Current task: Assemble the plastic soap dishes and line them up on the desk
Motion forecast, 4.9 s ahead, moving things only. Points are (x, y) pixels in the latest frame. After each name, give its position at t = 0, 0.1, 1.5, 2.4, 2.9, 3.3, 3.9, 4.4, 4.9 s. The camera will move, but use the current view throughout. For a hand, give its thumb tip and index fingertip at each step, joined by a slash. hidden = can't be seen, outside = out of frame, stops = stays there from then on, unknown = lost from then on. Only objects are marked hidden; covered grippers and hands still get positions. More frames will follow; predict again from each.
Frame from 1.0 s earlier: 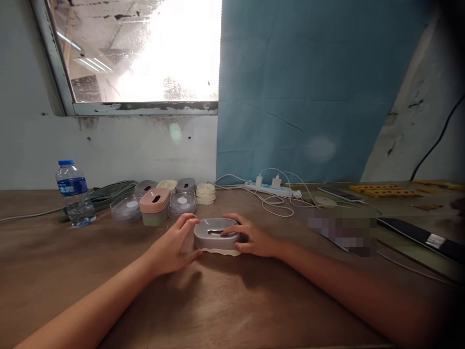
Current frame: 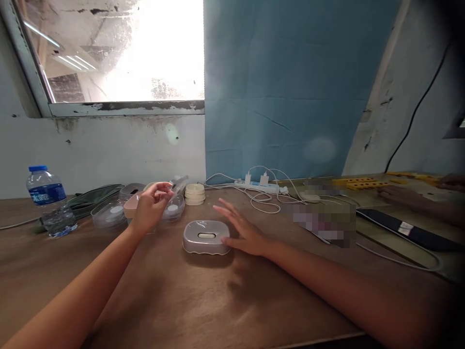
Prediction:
gray slotted soap dish insert: (206, 237) (206, 237) (210, 239) (213, 239) (214, 239) (215, 239) (215, 239) (214, 239) (233, 203)
cream soap dish base: (206, 252) (206, 252) (211, 252) (213, 253) (215, 252) (215, 254) (215, 254) (213, 254) hidden
clear soap dish lid: (173, 188) (182, 190) (210, 230) (213, 232) (214, 232) (215, 232) (216, 232) (214, 232) (233, 200)
left hand: (172, 192)/(171, 186) (175, 193)/(174, 187) (197, 249)/(195, 220) (197, 249)/(202, 224) (199, 252)/(200, 220) (201, 256)/(199, 219) (200, 257)/(199, 215) (200, 256)/(199, 224) (178, 220)/(182, 212)
right hand: (221, 240)/(214, 209) (222, 234)/(215, 205) (221, 247)/(214, 222) (220, 254)/(217, 225) (224, 254)/(221, 227) (225, 243)/(221, 224) (227, 247)/(221, 226) (224, 250)/(211, 224) (231, 205)/(231, 200)

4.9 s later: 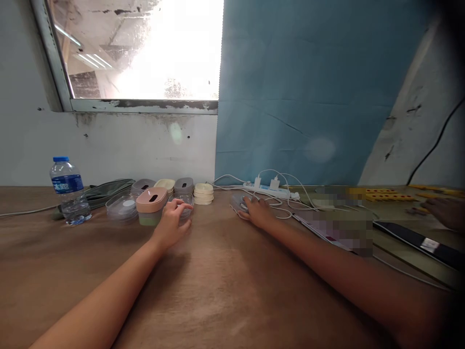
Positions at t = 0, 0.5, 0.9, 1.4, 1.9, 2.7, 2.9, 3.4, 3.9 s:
clear soap dish lid: (242, 202) (246, 192) stops
pink slotted soap dish insert: (152, 200) (152, 200) (148, 193) (153, 196) (215, 224) (211, 241) (211, 238) (208, 224) (208, 234)
cream soap dish base: (203, 188) (200, 189) (201, 174) (208, 234) (219, 238) (207, 256) (207, 253) (206, 238) (206, 250)
clear soap dish lid: (185, 207) (185, 207) (185, 207) (185, 207) (185, 207) (182, 198) (182, 202) (201, 203) (210, 234)
left hand: (189, 218)/(193, 209) (180, 214)/(186, 206) (170, 204)/(171, 193) (153, 206)/(159, 201) (193, 238)/(208, 231) (186, 208)/(193, 201) (178, 207)/(181, 211) (181, 187)/(182, 195) (193, 256)/(191, 214)
right hand: (240, 206)/(240, 201) (201, 189)/(202, 185) (208, 183)/(207, 181) (239, 247)/(226, 240) (248, 245)/(229, 209) (226, 263)/(220, 223) (227, 252)/(222, 215) (209, 218)/(199, 187) (217, 255)/(203, 222)

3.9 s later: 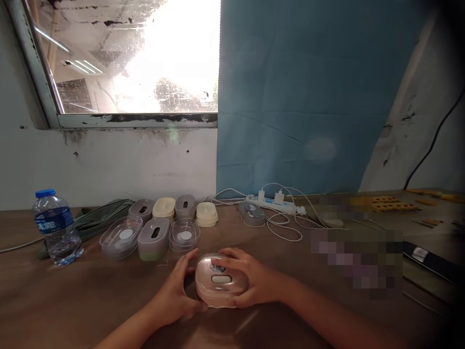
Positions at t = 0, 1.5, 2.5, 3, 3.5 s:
pink slotted soap dish insert: (221, 282) (252, 208) stops
clear soap dish lid: (220, 273) (252, 204) stops
gray slotted soap dish insert: (153, 235) (153, 234) (226, 289) (231, 302) (231, 214)
cream soap dish base: (206, 211) (204, 210) (231, 317) (226, 324) (228, 333)
clear soap dish lid: (185, 234) (185, 234) (185, 234) (182, 234) (221, 255)
left hand: (204, 311)/(197, 251) (173, 234)/(178, 233) (205, 316)/(222, 305) (204, 337)/(222, 323) (208, 280)/(206, 231)
right hand: (234, 311)/(213, 263) (199, 213)/(200, 209) (225, 219)/(214, 213) (188, 225)/(188, 224) (241, 238)/(245, 252)

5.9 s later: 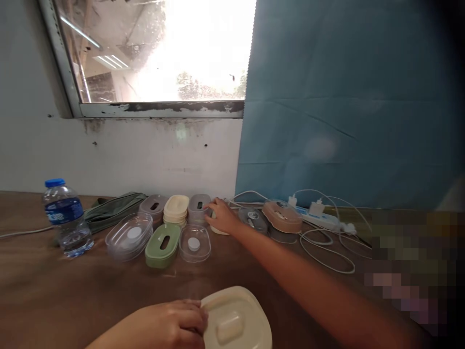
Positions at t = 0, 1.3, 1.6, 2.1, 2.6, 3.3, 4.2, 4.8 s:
gray slotted soap dish insert: (200, 206) (237, 339) (234, 342) (229, 337) outside outside (250, 344) (249, 214)
cream soap dish base: (234, 322) outside outside outside outside outside outside hidden
clear soap dish lid: (195, 242) (196, 243) (197, 241) (197, 226) (243, 285) (237, 321) (249, 323) (249, 208)
left hand: outside (194, 259)/(204, 248) (197, 251)/(198, 261) (181, 228)/(189, 234) (208, 293)/(218, 278) outside/(214, 289) outside/(208, 267) (234, 238)/(232, 232)
right hand: (207, 213)/(207, 206) outside/(236, 311) outside/(213, 337) outside/(212, 341) (262, 346)/(236, 268) outside/(232, 296) outside/(237, 288) (245, 207)/(249, 201)

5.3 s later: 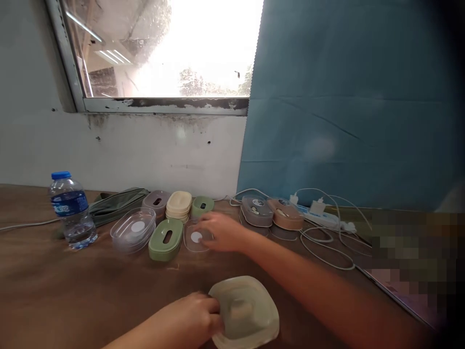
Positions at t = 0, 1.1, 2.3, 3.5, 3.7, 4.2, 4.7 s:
green slotted soap dish insert: (166, 238) (233, 319) (229, 315) (237, 322) (236, 319) (228, 224) (230, 217)
clear soap dish lid: (197, 237) (197, 237) (283, 244) (236, 308) (235, 306) (229, 218) (230, 212)
green slotted soap dish insert: (202, 206) (202, 206) (202, 206) (202, 206) (202, 206) (205, 204) (226, 276)
right hand: (200, 240)/(195, 228) outside/(238, 324) (319, 285)/(326, 283) outside/(243, 291) outside/(240, 299) (222, 236)/(223, 220) (253, 263)/(238, 238)

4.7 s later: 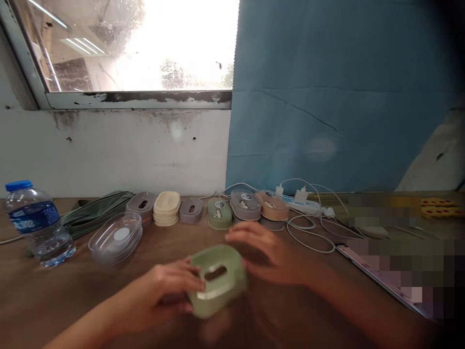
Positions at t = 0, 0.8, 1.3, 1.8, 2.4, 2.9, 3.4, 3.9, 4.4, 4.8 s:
green slotted soap dish insert: (216, 279) (239, 309) (263, 277) (241, 330) (240, 339) outside (239, 344) (240, 346) (239, 344) (214, 211)
cream soap dish base: (167, 202) (172, 201) (247, 341) outside outside outside outside outside outside hidden
clear soap dish lid: (116, 237) (116, 237) (116, 237) (116, 237) (115, 236) (190, 250) (235, 320) (237, 323) (238, 322) (215, 203)
left hand: (195, 302)/(213, 286) (178, 209)/(176, 210) outside/(223, 338) outside/(200, 285) (114, 254)/(120, 248) (158, 266)/(165, 252) (224, 327)/(225, 276) outside/(233, 293) outside/(232, 290) (193, 226)/(196, 213)
right hand: (243, 261)/(227, 238) outside/(243, 308) (280, 312)/(269, 286) outside/(240, 329) outside/(236, 347) (266, 348)/(246, 304) outside/(228, 304) outside/(233, 307) outside/(227, 309) (216, 235)/(216, 199)

